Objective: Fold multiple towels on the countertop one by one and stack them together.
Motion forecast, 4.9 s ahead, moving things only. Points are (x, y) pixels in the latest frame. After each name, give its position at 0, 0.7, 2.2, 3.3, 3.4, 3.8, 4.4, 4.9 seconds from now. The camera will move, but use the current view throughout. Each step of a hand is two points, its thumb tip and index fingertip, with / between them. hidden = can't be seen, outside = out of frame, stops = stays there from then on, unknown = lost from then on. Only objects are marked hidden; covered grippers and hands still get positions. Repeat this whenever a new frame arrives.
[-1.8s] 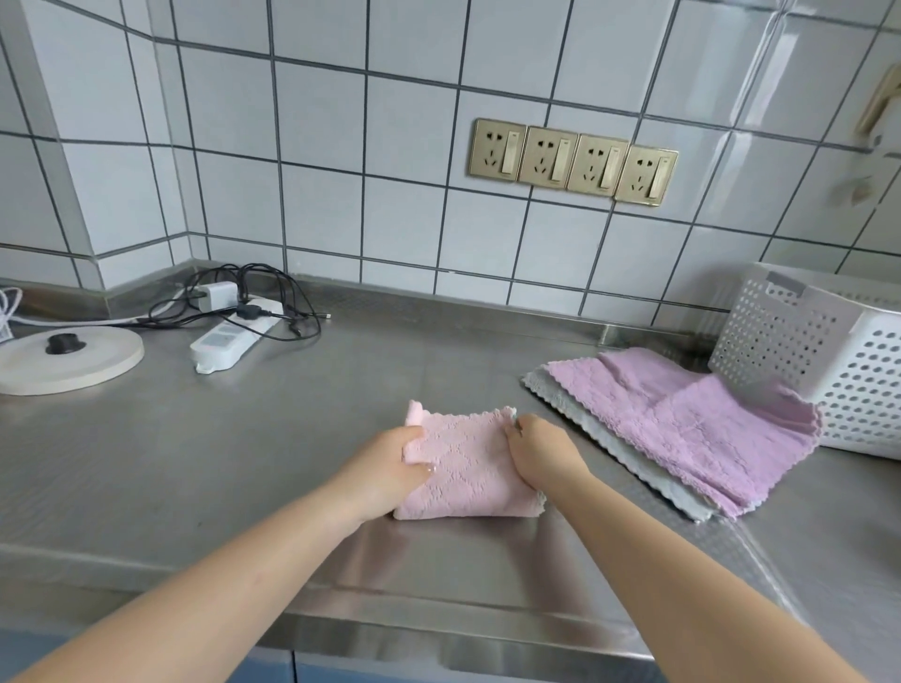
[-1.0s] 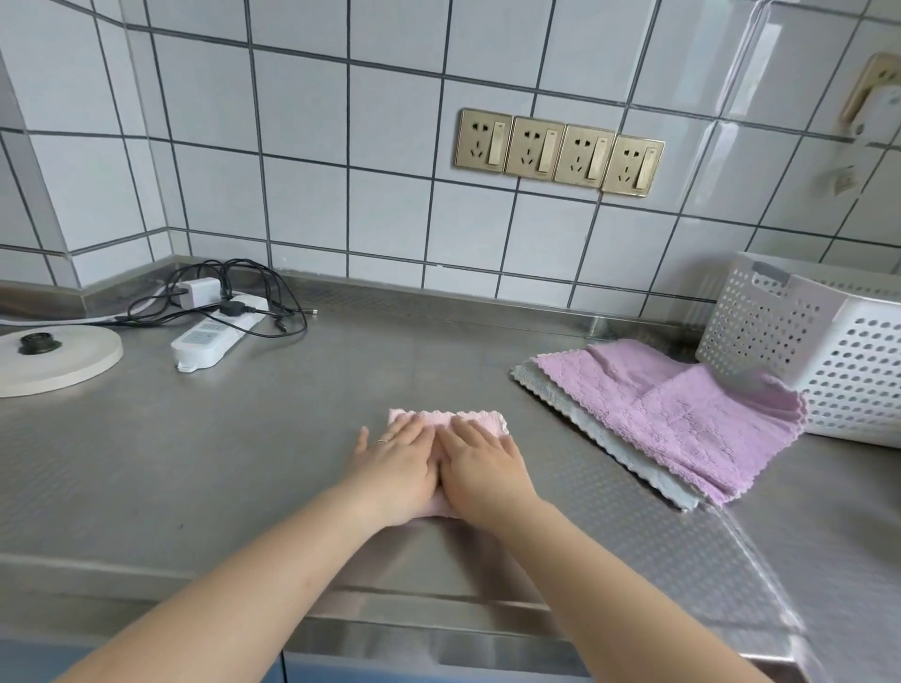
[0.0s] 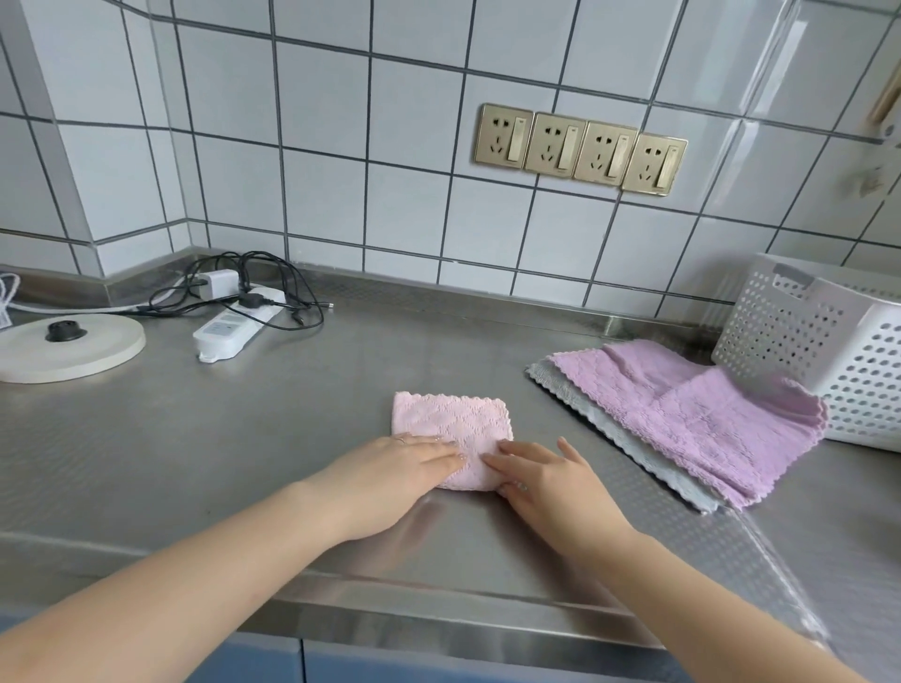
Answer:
light pink towel: (452, 441) (403, 356) stops
gray and purple towel: (690, 413) (690, 413) (715, 402) (574, 473) (557, 495) (550, 539) (547, 495) (543, 498)
left hand: (435, 467)/(467, 447) (368, 368)/(400, 348) (627, 393)/(636, 386) (518, 467)/(493, 476) (509, 500)/(482, 507) (473, 542)/(455, 529) (457, 428)/(455, 413) (527, 463)/(534, 447)
right hand: (502, 488)/(481, 459) (431, 381)/(418, 377) (685, 427)/(682, 444) (659, 491)/(670, 508) (651, 509)/(669, 529) (665, 532)/(662, 545) (653, 459)/(676, 486) (568, 468)/(557, 429)

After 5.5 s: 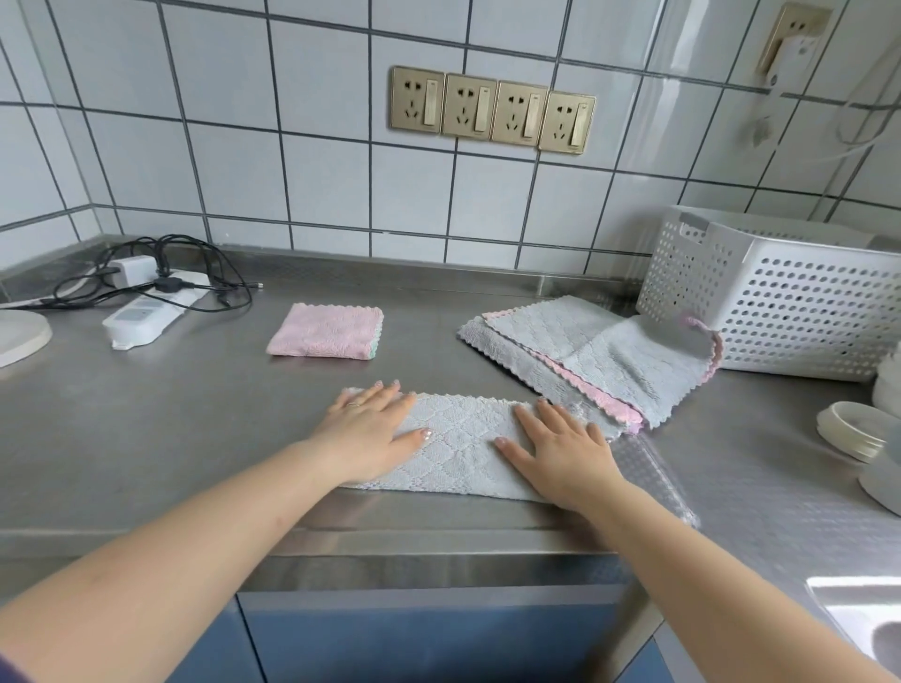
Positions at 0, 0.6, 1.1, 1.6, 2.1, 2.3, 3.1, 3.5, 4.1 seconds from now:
gray and purple towel: (465, 445) (447, 439) (466, 484) (446, 529) (446, 529) (447, 451) (449, 429) stops
left hand: (425, 428)/(414, 388) (470, 488)/(476, 479) (397, 501)/(408, 501) (371, 507)/(395, 483) (345, 539)/(428, 504) (401, 462)/(395, 486) (406, 413)/(412, 395) (422, 382)/(424, 351) (429, 419)/(419, 384)
right hand: (499, 437)/(516, 401) (469, 405)/(451, 407) (488, 426)/(483, 430) (518, 505)/(493, 487) (527, 548)/(476, 512) (513, 471)/(517, 506) (491, 421)/(500, 433) (483, 385)/(495, 359) (450, 424)/(469, 392)

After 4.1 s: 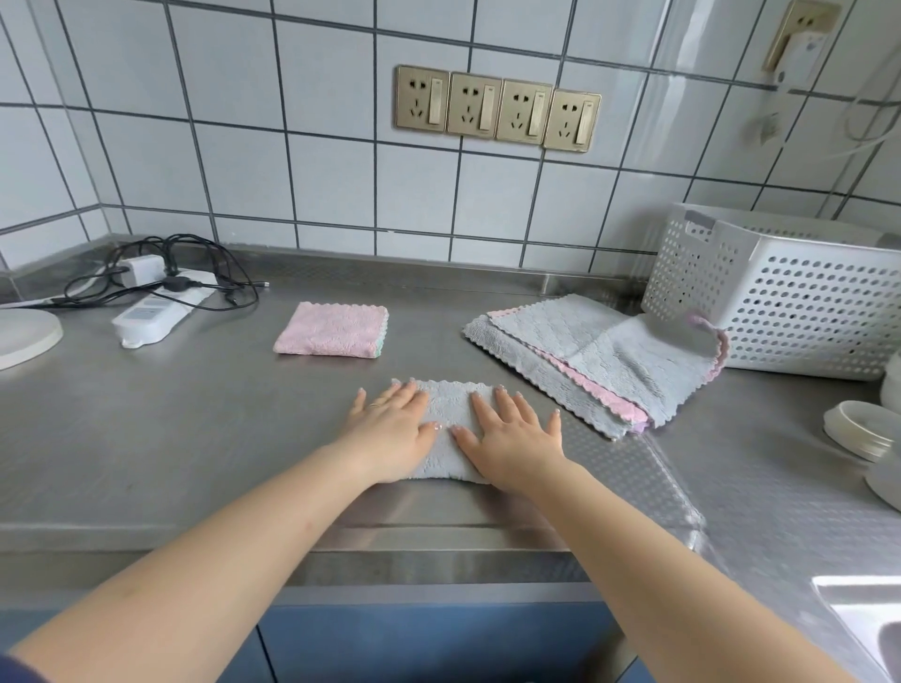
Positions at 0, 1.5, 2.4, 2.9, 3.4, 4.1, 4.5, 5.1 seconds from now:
gray and purple towel: (450, 430) (341, 300) (335, 319) stops
purple and gray towel: (612, 352) (612, 352) (612, 352) (612, 352) (612, 352) (609, 346) (602, 335) (538, 343)
left hand: (434, 418)/(424, 382) (310, 293)/(314, 274) (325, 308)/(335, 309) (324, 300)/(326, 283) (461, 311)/(474, 310) (562, 351)/(569, 342) (507, 299)/(521, 303) (429, 331)/(445, 334)
right hand: (455, 423)/(474, 390) (375, 307)/(384, 291) (337, 313)/(329, 308) (353, 305)/(365, 281) (528, 315)/(529, 308) (598, 343)/(600, 359) (612, 340)/(601, 333) (591, 367)/(573, 361)

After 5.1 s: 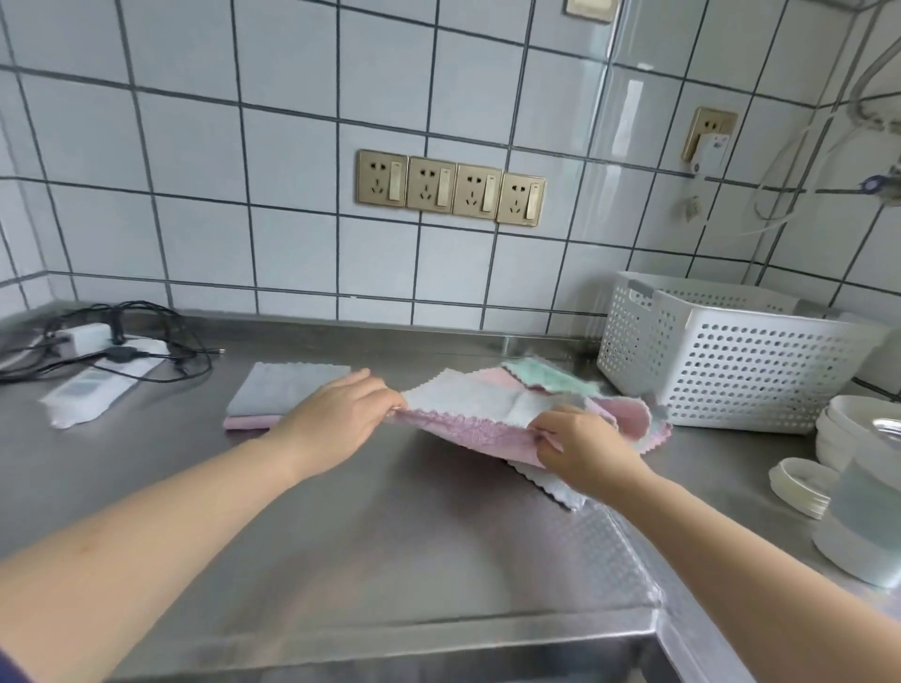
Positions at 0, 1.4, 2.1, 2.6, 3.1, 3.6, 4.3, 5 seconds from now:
purple and gray towel: (493, 413) (421, 513) (406, 519) (406, 519) (407, 519) (417, 542) (397, 608) (397, 569)
left hand: (379, 409)/(397, 409) (299, 468)/(304, 460) (374, 478)/(389, 457) (370, 501)/(355, 459) (428, 564)/(433, 553) (374, 574)/(378, 578) (306, 603)/(344, 569) (295, 618)/(373, 584)
right hand: (543, 440)/(527, 433) (502, 456)/(503, 451) (418, 479)/(405, 453) (432, 505)/(451, 463) (431, 469)/(414, 467) (440, 479)/(430, 480) (476, 577)/(446, 554) (473, 608)/(434, 596)

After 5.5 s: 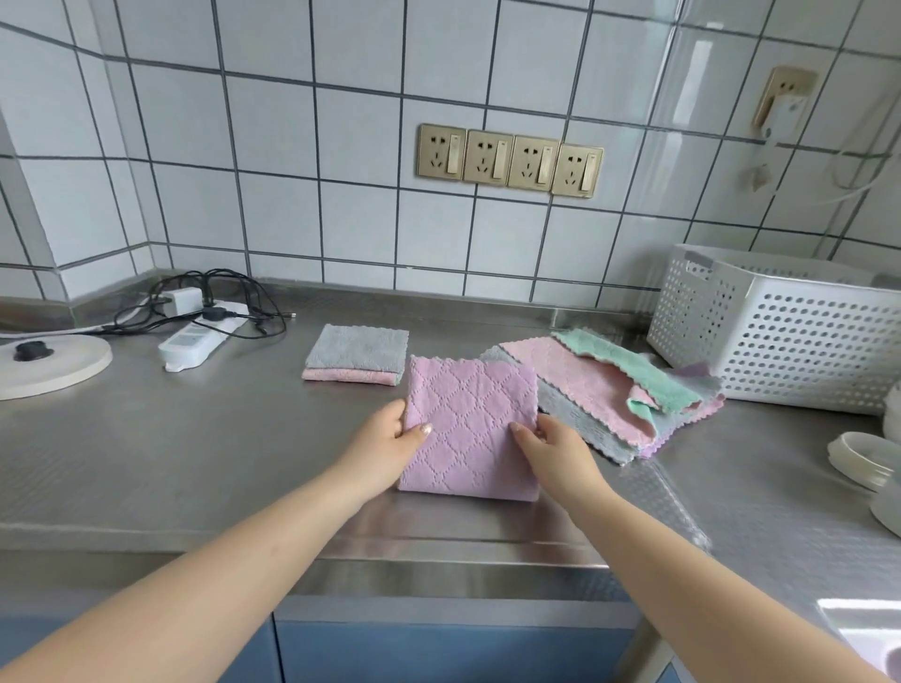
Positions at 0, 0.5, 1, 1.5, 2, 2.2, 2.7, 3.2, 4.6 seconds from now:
purple and gray towel: (470, 430) (470, 447) (460, 449) (460, 449) (453, 446) (453, 441) (404, 361) (359, 324) (365, 337)
left hand: (429, 425)/(435, 418) (426, 441)/(421, 414) (452, 421)/(459, 396) (452, 437)/(435, 404) (440, 420)/(435, 382) (440, 441)/(448, 406) (380, 359)/(388, 324) (338, 319)/(337, 304) (358, 321)/(363, 323)
right hand: (513, 423)/(528, 450) (512, 438)/(519, 435) (470, 425)/(468, 402) (463, 442)/(483, 412) (464, 442)/(485, 411) (465, 441)/(487, 410) (433, 370)/(439, 348) (385, 323)/(390, 311) (381, 326)/(389, 316)

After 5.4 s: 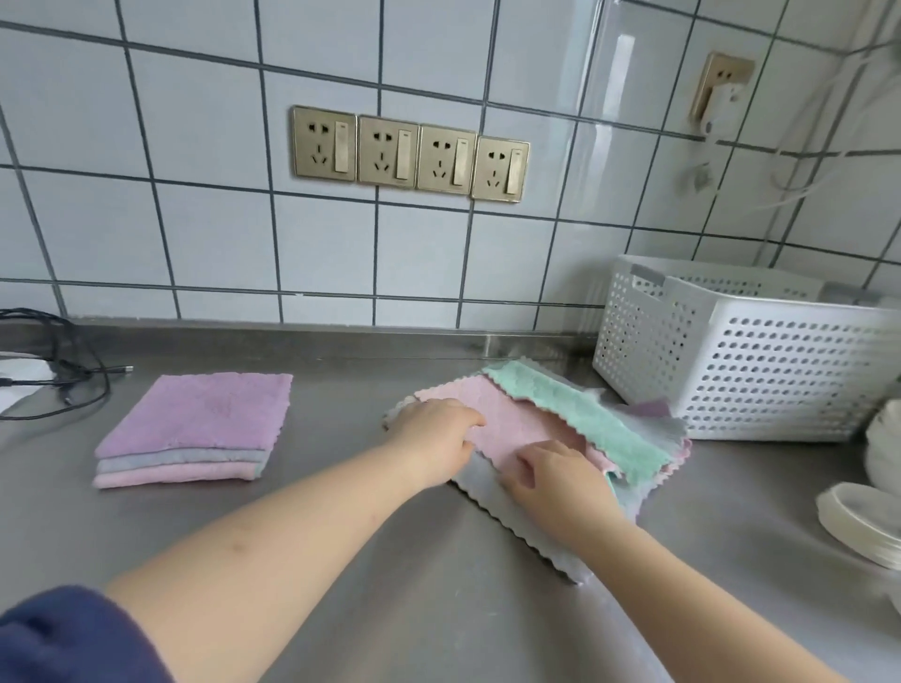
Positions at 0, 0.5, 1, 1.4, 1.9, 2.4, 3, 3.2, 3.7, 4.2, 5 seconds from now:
green and pink towel: (542, 423) (558, 413) (517, 355) (441, 361) (399, 607) (403, 681) (408, 619) (411, 613) (407, 626) stops
left hand: (468, 433)/(485, 415) (447, 419)/(475, 414) (423, 275)/(434, 271) (326, 265)/(338, 263) outside (232, 660)/(244, 610) (262, 540)/(256, 487) (274, 528)/(263, 477) (293, 503)/(296, 468) (379, 611)/(371, 533) outside
right hand: (506, 464)/(524, 484) (569, 453)/(558, 453) (606, 297)/(594, 299) (551, 300)/(546, 323) (519, 590)/(542, 592) (561, 600)/(576, 613) (547, 531)/(564, 552) (551, 532)/(569, 552) (550, 506)/(552, 479) (406, 607)/(432, 533) (422, 538)/(397, 532)

